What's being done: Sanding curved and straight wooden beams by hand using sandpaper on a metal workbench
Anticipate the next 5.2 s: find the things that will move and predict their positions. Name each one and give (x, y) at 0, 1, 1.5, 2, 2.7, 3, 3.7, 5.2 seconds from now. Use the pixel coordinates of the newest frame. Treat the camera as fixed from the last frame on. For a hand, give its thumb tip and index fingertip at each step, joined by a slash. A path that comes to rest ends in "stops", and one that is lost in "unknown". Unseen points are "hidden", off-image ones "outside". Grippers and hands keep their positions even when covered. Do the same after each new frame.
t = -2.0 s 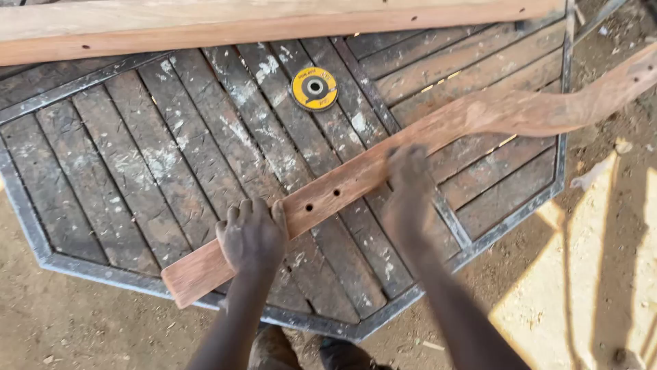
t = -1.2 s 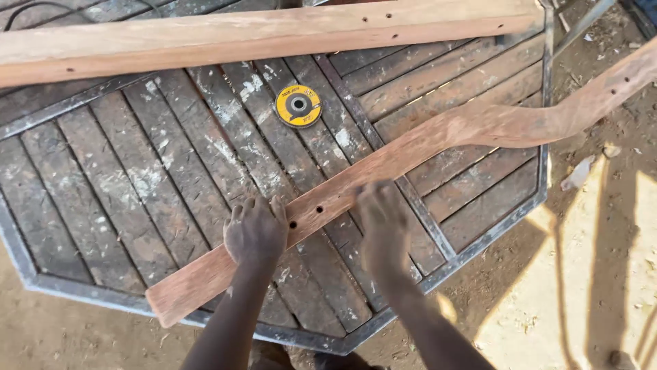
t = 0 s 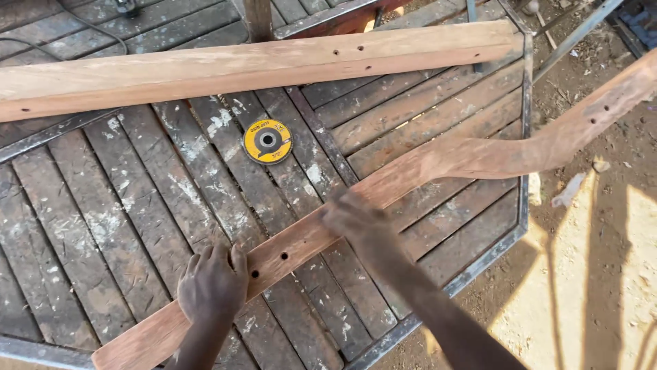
curved wooden beam: (443, 157) (444, 160) (440, 161) (437, 168) (388, 199) (380, 204) (408, 193) (353, 200)
dark sandpaper piece: (337, 206) (326, 231) (370, 188) (382, 181) (377, 182) (177, 324) (234, 295) (187, 244)
left hand: (241, 246)/(231, 259) (241, 248)/(233, 257) (241, 249)/(231, 261) (241, 250)/(231, 261) (220, 249)/(223, 256) (131, 318)/(131, 316) (202, 335)/(163, 303) (129, 274)/(113, 264)
right hand: (362, 233)/(332, 209) (339, 251)/(314, 243) (359, 209)/(358, 188) (377, 193)/(369, 180) (359, 190)/(364, 171) (185, 359)/(173, 336) (238, 327)/(229, 302) (181, 276)/(161, 242)

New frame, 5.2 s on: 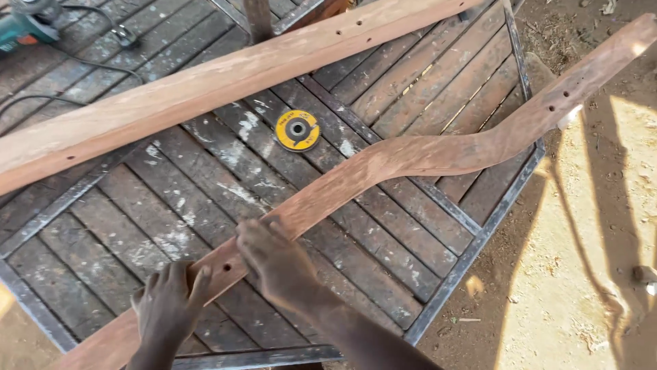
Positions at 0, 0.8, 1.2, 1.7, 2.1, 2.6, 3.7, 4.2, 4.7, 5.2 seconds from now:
dark sandpaper piece: (263, 230) (324, 172) (377, 151) (425, 143) (467, 142) (503, 146) (543, 129) (431, 143) (386, 144) (357, 154)
left hand: (218, 271)/(196, 269) (318, 226)/(297, 198) (333, 219)/(299, 194) stops
right hand: (266, 260)/(241, 233) (332, 198)/(317, 172) (361, 173)/(360, 158) (406, 164)/(399, 145) (442, 156)/(441, 142) (475, 159)/(476, 144) (525, 140)/(519, 145) (421, 160)/(408, 154) (366, 162)/(365, 146) (342, 172)/(341, 157)

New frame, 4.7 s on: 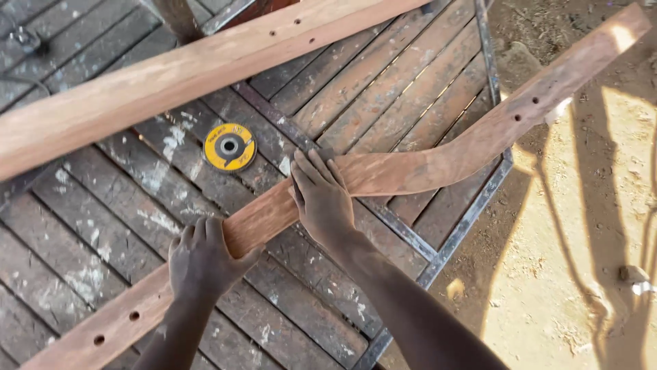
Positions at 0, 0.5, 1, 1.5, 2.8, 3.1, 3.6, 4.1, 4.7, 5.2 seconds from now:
curved wooden beam: (339, 176) (323, 179) (323, 182) (324, 182) (325, 179) (323, 177) (325, 177) (323, 185) (318, 181) (311, 187)
dark sandpaper piece: (317, 166) (286, 178) (381, 163) (479, 171) (340, 192) (330, 195) (246, 214) (394, 167) (419, 154) (364, 168)
left hand: (255, 255)/(218, 226) (257, 253)/(219, 228) (258, 253)/(219, 230) (257, 251)/(216, 228) (259, 254)/(218, 227) (258, 254)/(217, 229) (242, 259)/(216, 233) (256, 254)/(215, 226) stops
right hand: (294, 188)/(294, 169) (268, 199)/(268, 181) (355, 173)/(367, 158) (453, 180)/(453, 173) (317, 216)/(324, 189) (327, 218)/(327, 195) (246, 246)/(240, 219) (370, 183)/(371, 168) (391, 169)/(394, 151) (352, 193)/(347, 181)

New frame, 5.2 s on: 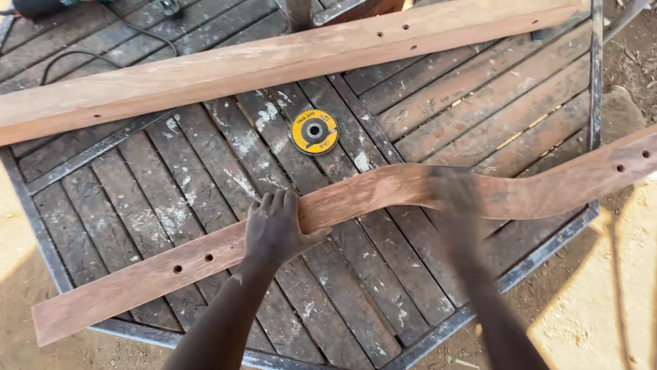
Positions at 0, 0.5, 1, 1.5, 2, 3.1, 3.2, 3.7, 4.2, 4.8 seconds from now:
curved wooden beam: (392, 184) (396, 177) (395, 189) (281, 219) (274, 221) (275, 225) (268, 227) (271, 227) stops
dark sandpaper piece: (450, 178) (403, 190) (372, 208) (235, 237) (420, 212) (445, 220) (406, 240) (409, 233) (376, 227) (406, 231)
left hand: (324, 233)/(294, 200) (323, 233)/(296, 199) (327, 239)/(314, 200) (208, 282)/(189, 237) (292, 200)/(271, 209) (294, 200)/(281, 210) (291, 199)/(280, 206) (296, 199)/(281, 211) stops
right hand: (431, 200)/(428, 187) (380, 210)/(385, 189) (345, 222)/(359, 203) (202, 271)/(212, 235) (399, 232)/(395, 208) (431, 239)/(436, 217) (397, 266)/(397, 241) (392, 263)/(394, 241) (361, 255)/(363, 231) (400, 236)/(400, 225)

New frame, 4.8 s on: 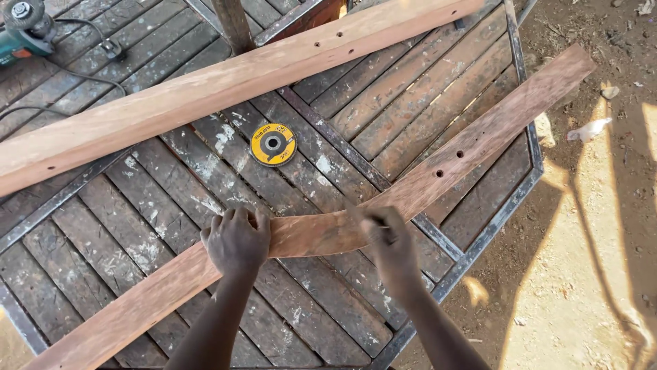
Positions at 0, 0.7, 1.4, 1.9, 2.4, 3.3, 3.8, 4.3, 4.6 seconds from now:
dark sandpaper piece: (370, 220) (393, 231) (381, 223) (379, 227) (396, 205) (464, 162) (455, 172) (454, 172) (441, 184)
right hand: (364, 226)/(364, 216) (402, 227)/(418, 217) (371, 243)/(379, 219) (362, 249)/(357, 224) (387, 213)/(382, 201) (441, 177)/(435, 167) (427, 188)/(419, 178) (428, 186)/(421, 181) (424, 199)/(416, 189)

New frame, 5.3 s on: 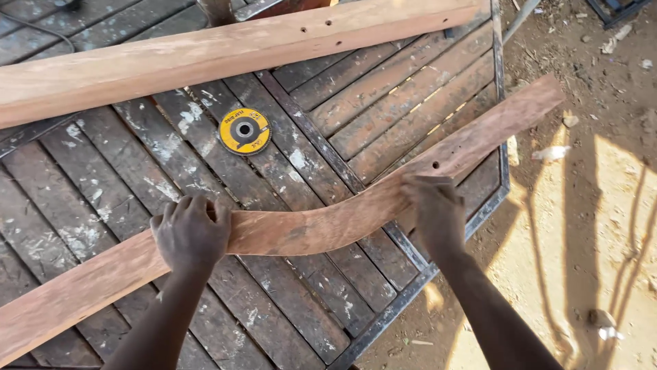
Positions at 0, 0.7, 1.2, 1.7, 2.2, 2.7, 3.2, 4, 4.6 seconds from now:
curved wooden beam: (200, 233) (202, 234) (200, 233) (199, 232) (201, 230) (199, 233) (199, 234) (193, 236) (215, 227)
dark sandpaper piece: (429, 187) (394, 194) (422, 186) (428, 181) (430, 185) (307, 244) (303, 254) (348, 231) (389, 219)
left hand: (223, 202)/(210, 211) (224, 203)/(212, 215) (221, 201)/(210, 210) (222, 203)/(209, 210) (220, 200)/(209, 210) (218, 200)/(208, 206) (220, 203)/(209, 208) (324, 293)/(316, 248) (102, 319)/(55, 279)
right hand: (407, 205)/(402, 195) (384, 206)/(381, 200) (409, 193)/(404, 193) (412, 190)/(410, 183) (406, 198)/(405, 191) (282, 280)/(276, 263) (282, 276)/(280, 256) (321, 243)/(330, 219) (359, 230)/(363, 204)

